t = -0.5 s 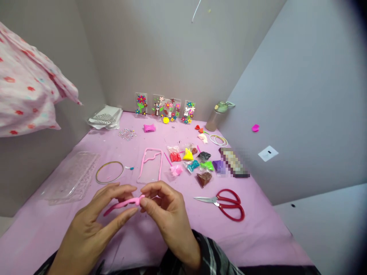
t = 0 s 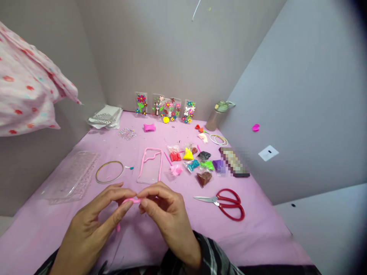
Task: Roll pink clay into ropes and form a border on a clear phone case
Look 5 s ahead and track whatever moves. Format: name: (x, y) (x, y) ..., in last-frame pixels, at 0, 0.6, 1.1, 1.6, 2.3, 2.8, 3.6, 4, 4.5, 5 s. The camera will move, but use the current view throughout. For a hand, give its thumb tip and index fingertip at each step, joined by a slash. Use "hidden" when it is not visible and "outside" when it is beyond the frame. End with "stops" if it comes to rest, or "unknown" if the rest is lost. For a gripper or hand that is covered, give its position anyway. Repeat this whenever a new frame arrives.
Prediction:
pink clay rope: (126, 202) (128, 208) (143, 184) (145, 179) (144, 181) (139, 178) stops
left hand: (132, 205)/(131, 197) (135, 206)/(136, 213) (149, 184)/(149, 188) (148, 177)/(150, 179) (143, 179)/(146, 182) (137, 178)/(141, 179) (134, 177)/(140, 173) (136, 170)/(138, 162) (141, 171)/(143, 166) (138, 173)/(143, 171)
right hand: (138, 204)/(137, 198) (142, 202)/(142, 204) (156, 184)/(156, 184) (162, 181)/(160, 182) (159, 182)/(158, 184) (153, 181)/(153, 183) (141, 183)/(144, 183) stops

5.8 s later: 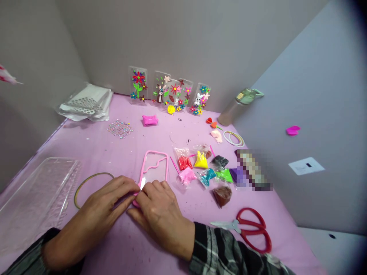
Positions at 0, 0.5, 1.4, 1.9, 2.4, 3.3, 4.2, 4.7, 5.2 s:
left hand: (136, 197)/(141, 193) (131, 201)/(141, 193) (140, 203)/(143, 203) (138, 187)/(131, 193) (137, 187)/(132, 192) (134, 188)/(130, 195) stops
right hand: (129, 205)/(136, 201) (159, 185)/(162, 194) (148, 214)/(153, 205) (177, 184)/(168, 181) (155, 186)/(152, 188) (139, 188)/(139, 188) (136, 187)/(139, 189) (136, 189)/(138, 191) (139, 187)/(137, 188)

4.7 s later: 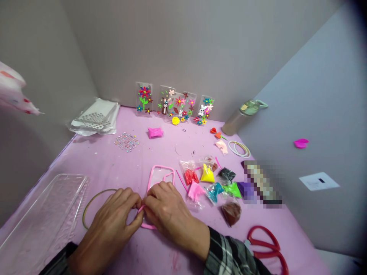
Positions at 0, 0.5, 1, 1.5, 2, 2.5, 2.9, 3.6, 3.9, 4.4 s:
pink clay rope: (142, 224) (142, 224) (140, 222) (141, 223) (143, 223) (163, 229) stops
small bit of pink clay: hidden hidden hidden hidden (148, 207) (176, 191) (177, 193) (176, 191) (177, 195) (176, 195)
left hand: (140, 208)/(138, 214) (140, 207)/(140, 213) (144, 207)/(150, 200) (144, 204)/(145, 208) (146, 204)/(145, 208) (149, 202)/(142, 205) (147, 202)/(140, 201) (151, 202)/(146, 200) (172, 205)/(169, 198) (175, 197)/(174, 197)
right hand: (144, 207)/(146, 209) (147, 204)/(144, 206) (145, 203)/(140, 204) (147, 207)/(139, 203) (147, 209)/(145, 209) (174, 195)/(175, 195) (175, 195)/(176, 194) (175, 191)/(176, 194) (173, 197)/(177, 199) (176, 195)/(177, 194)

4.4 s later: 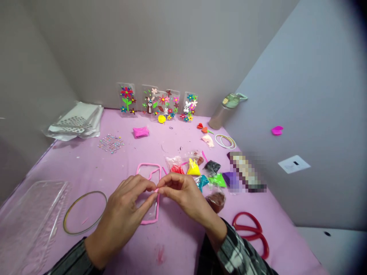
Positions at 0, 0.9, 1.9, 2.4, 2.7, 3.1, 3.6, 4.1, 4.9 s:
pink clay rope: (143, 222) (143, 222) (143, 222) (143, 222) (143, 222) (143, 222) outside (131, 267) outside
clear phone case with pink border: (146, 192) (146, 192) (146, 192) (146, 192) (146, 192) (146, 192) (146, 207) (147, 182) (142, 198)
left hand: (156, 192)/(156, 192) (154, 193)/(155, 190) (154, 196)/(158, 197) (123, 184)/(125, 172) (131, 184)/(131, 173) (137, 184)/(124, 163) (147, 196)/(130, 161) (146, 191)/(144, 165) (150, 218)/(150, 191)
right hand: (154, 189)/(158, 189) (156, 186)/(159, 186) (161, 186)/(158, 190) (168, 189)/(158, 183) (169, 191)/(158, 178) (165, 184)/(156, 180) (170, 177)/(166, 172) (156, 199)/(154, 180) (164, 192)/(163, 195)

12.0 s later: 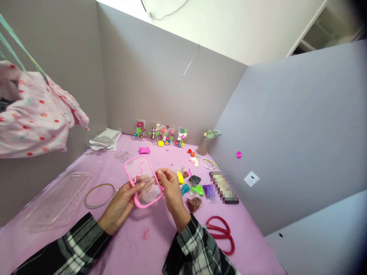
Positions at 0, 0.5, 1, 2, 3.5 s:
pink clay rope: (139, 205) (138, 205) (138, 206) (126, 186) (128, 182)
left hand: (147, 184)/(147, 177) (145, 183)/(146, 176) (146, 183)/(147, 177) (137, 178)/(136, 177) (137, 177)/(135, 173)
right hand: (156, 172)/(156, 175) (154, 175)/(154, 177) (153, 175)/(154, 174) (148, 179)/(150, 175) (149, 178)/(150, 173)

